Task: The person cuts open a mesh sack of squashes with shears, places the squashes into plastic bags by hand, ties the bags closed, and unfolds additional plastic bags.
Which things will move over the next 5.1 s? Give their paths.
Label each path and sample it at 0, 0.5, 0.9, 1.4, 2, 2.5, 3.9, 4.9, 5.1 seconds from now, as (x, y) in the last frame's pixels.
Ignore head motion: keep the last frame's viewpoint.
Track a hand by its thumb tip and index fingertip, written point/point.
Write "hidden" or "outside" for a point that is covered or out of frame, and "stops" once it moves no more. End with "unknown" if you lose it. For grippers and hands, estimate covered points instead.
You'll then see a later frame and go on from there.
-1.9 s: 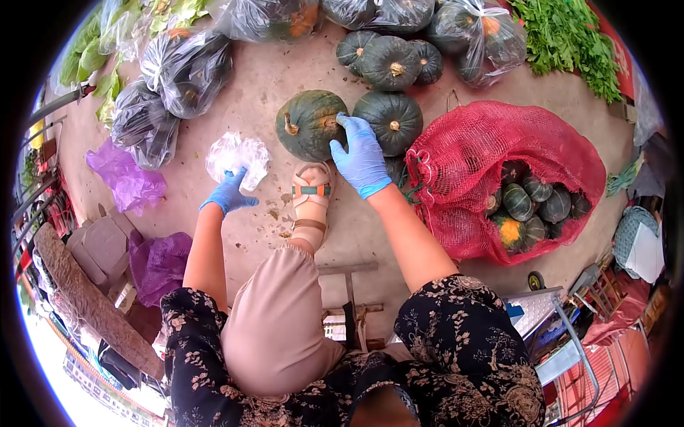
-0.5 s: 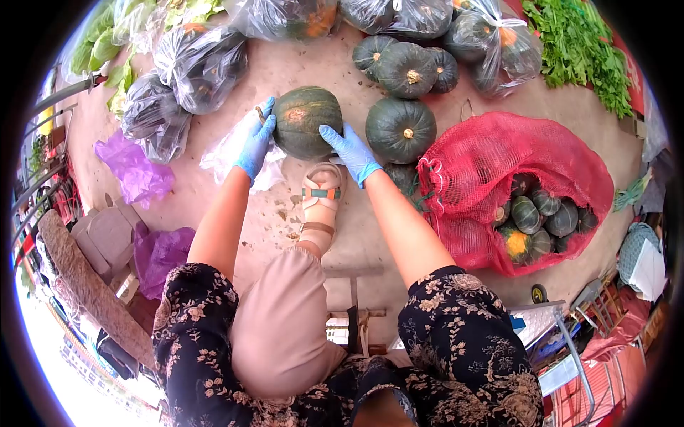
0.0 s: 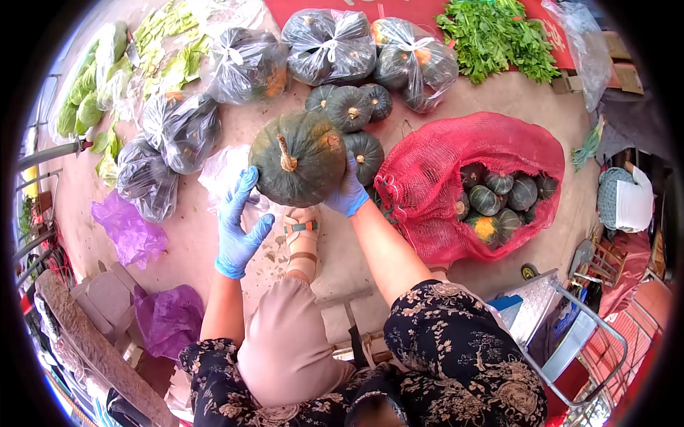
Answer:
large green squash with long stem: (298, 158) (461, 318) (525, 379) (551, 294) (549, 284) (566, 282) (570, 279) (576, 286) (575, 289)
left hand: (273, 216)/(253, 174) (230, 277)/(218, 259) (493, 418)/(535, 365) (553, 244)/(551, 216) (564, 252)/(558, 232) (580, 269)/(578, 264) unknown
right hand: (352, 152)/(312, 146) (553, 291)/(546, 250) (579, 364)/(568, 342) (578, 336)/(576, 280) (564, 308)/(563, 272) (589, 283)/(582, 257) (592, 283)/(588, 266) (605, 320)/(609, 279) (602, 327)/(609, 281)

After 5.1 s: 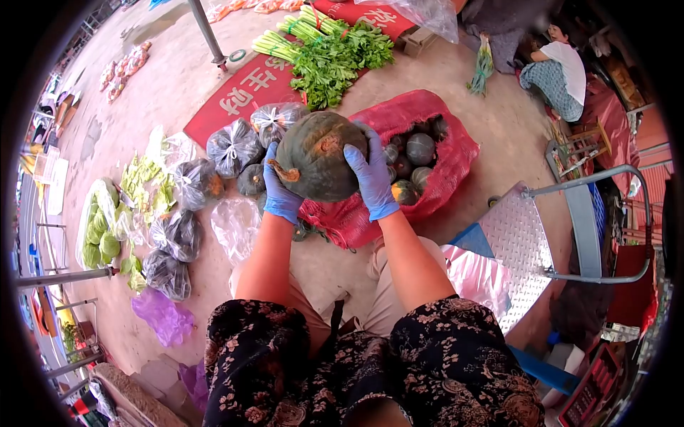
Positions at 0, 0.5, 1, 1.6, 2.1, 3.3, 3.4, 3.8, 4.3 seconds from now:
large green squash with long stem: (322, 156) (316, 171) (303, 173) (302, 172) (307, 173) (280, 170) (280, 170) (290, 174) (283, 178)
left hand: (272, 146)/(292, 132) (277, 150)/(291, 137) (257, 155)/(269, 148) (259, 155)/(273, 147) (256, 162)/(272, 146) (222, 162)/(246, 146) (223, 163)/(246, 147) (239, 164)/(265, 151) (239, 164)/(263, 152)
right hand: (347, 147)/(358, 124) (342, 169)/(341, 149) (342, 178)/(341, 145) (326, 175)/(337, 145) (345, 177)/(333, 162) (321, 178)/(323, 152) (321, 177)/(324, 153) (323, 176)/(324, 162) (333, 179)/(325, 157)

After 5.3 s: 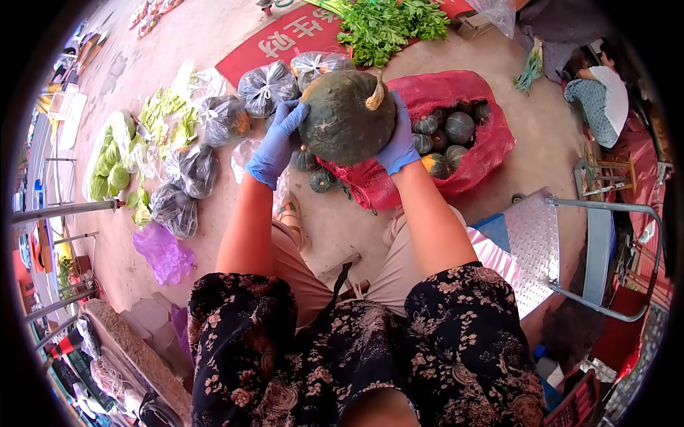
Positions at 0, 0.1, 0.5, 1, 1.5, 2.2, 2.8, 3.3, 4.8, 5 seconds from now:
large green squash with long stem: (346, 116) (328, 126) (263, 172) (240, 176) (244, 180) (240, 144) (237, 142) (234, 141) (233, 133) (233, 133)
clear plastic bag: (246, 163) (246, 163) (246, 163) (246, 163) (246, 163) (243, 146) (247, 139) (245, 140) (250, 156) (253, 149)
left hand: (300, 105)/(308, 104) (286, 113)/(289, 114) (248, 163)/(261, 155) (228, 180)/(224, 183) (237, 181)/(236, 183) (262, 156)/(244, 146) (254, 175)/(237, 160) (254, 178)/(256, 179) (251, 175)/(241, 164) (257, 164)/(262, 145)
right hand: (394, 94)/(366, 88) (374, 91)/(345, 89) (287, 142)/(274, 156) (250, 160)/(246, 173) (261, 172)/(267, 168) (239, 125)/(240, 127) (246, 164)/(240, 163) (249, 156)/(237, 132) (266, 147)/(269, 144) (272, 150)/(275, 147)

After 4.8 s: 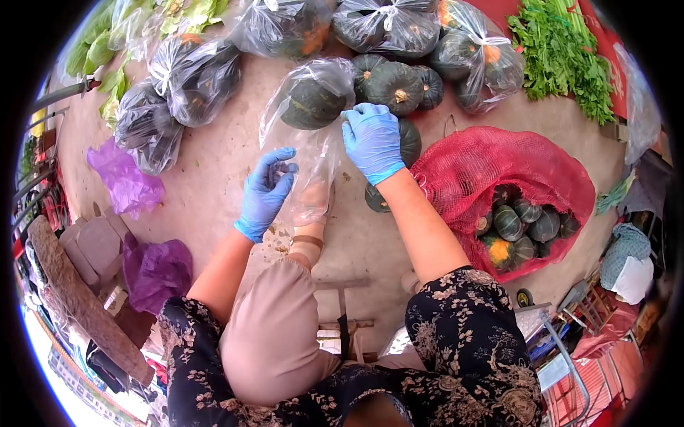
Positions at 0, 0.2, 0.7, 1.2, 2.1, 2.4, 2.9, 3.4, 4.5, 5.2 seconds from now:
clear plastic bag: (306, 126) (316, 105) (310, 101) (306, 100) (304, 102) (308, 114) (299, 132) (308, 122) (296, 127) (296, 127)
left hand: (296, 175)/(284, 142) (311, 139)/(337, 113) (298, 127)/(323, 99) (282, 130)/(307, 101) (281, 131)/(301, 102) (284, 130)/(303, 100) (201, 182)/(226, 161) (301, 210)/(294, 143) (396, 204)/(395, 187) (376, 184)/(386, 161)
right hand: (344, 126)/(351, 120) (344, 122)/(350, 115) (345, 149)/(347, 141) (340, 143)/(342, 134) (324, 133)/(319, 137) (345, 157)/(341, 164) (371, 155)/(372, 158) (368, 159)/(370, 163) (438, 195)/(454, 174) (428, 153)/(435, 141)

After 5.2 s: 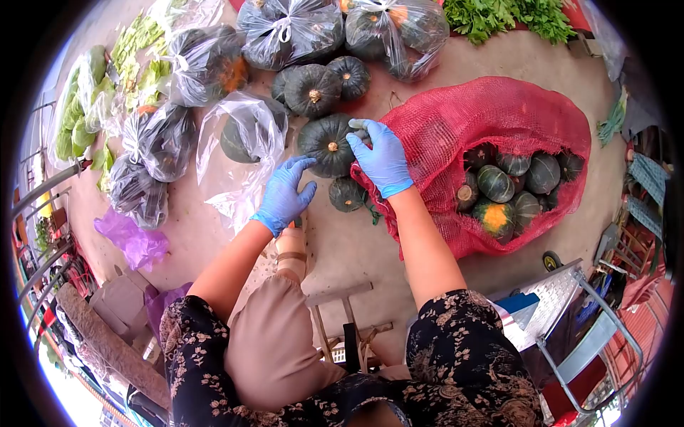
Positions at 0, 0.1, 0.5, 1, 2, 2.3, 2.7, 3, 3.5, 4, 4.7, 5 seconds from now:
clear plastic bag: (242, 152) (242, 152) (242, 152) (256, 195) (251, 136) (243, 147) (222, 141) (227, 154) (239, 137) (240, 131) (232, 137) (228, 151)
medium dark green squash: (312, 90) (312, 90) (307, 88) (223, 155) (164, 173) stops
small dark green squash: (349, 78) (349, 78) (349, 78) (349, 78) (339, 78) (341, 79) (248, 182) (222, 182) (238, 182) stops
striped green squash: (284, 85) (284, 85) (284, 85) (284, 85) (284, 85) (284, 85) (284, 85) (284, 85) (294, 92) (299, 95) (290, 75) (258, 109)
left hand: (312, 185)/(314, 161) (308, 185)/(308, 162) (280, 214)/(286, 178) (237, 212)/(235, 202) (191, 171)/(202, 145) (190, 181)/(201, 158) (177, 206)/(178, 178) (175, 221)/(176, 192) (171, 204)/(177, 178) (165, 194)/(173, 170) (179, 213)/(179, 181) (182, 213)/(184, 173)
right hand: (351, 137)/(357, 123) (341, 119)/(357, 101) (297, 87)/(334, 75) (247, 147)/(242, 120) (332, 74)/(359, 69) (326, 76)/(357, 78) (250, 170)/(241, 149) (217, 183)/(233, 161) (304, 69)/(317, 68) (284, 87)/(287, 79) (298, 70)/(288, 70) (300, 102)/(273, 89)

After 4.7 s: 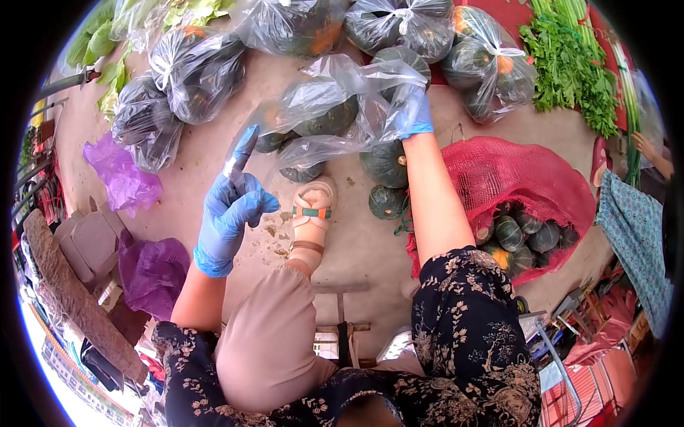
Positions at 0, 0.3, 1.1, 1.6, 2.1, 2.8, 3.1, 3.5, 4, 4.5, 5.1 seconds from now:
clear plastic bag: (329, 113) (317, 131) (301, 138) (303, 134) (302, 135) (307, 120) (298, 122) (299, 130) (301, 124) stops
striped green squash: (400, 73) (428, 124) (285, 175) stops
left hand: (265, 195)/(252, 141) (269, 196)/(264, 135) (242, 192)/(243, 134) (221, 192)/(231, 118) (233, 154)/(249, 129) (339, 160)/(338, 150) (298, 142)/(301, 131) (241, 135)/(242, 150) (242, 141)/(255, 133) (301, 161)/(301, 149) (304, 143)/(297, 106)
right hand: (407, 71)/(391, 63) (462, 138)/(418, 95) (377, 119)/(397, 94) (331, 164)/(337, 117) (374, 119)/(356, 119) (300, 201)/(300, 193) (306, 159)/(306, 159) (357, 124)/(353, 123) (378, 121)/(354, 109) (324, 142)/(327, 144) (314, 122)/(315, 120)

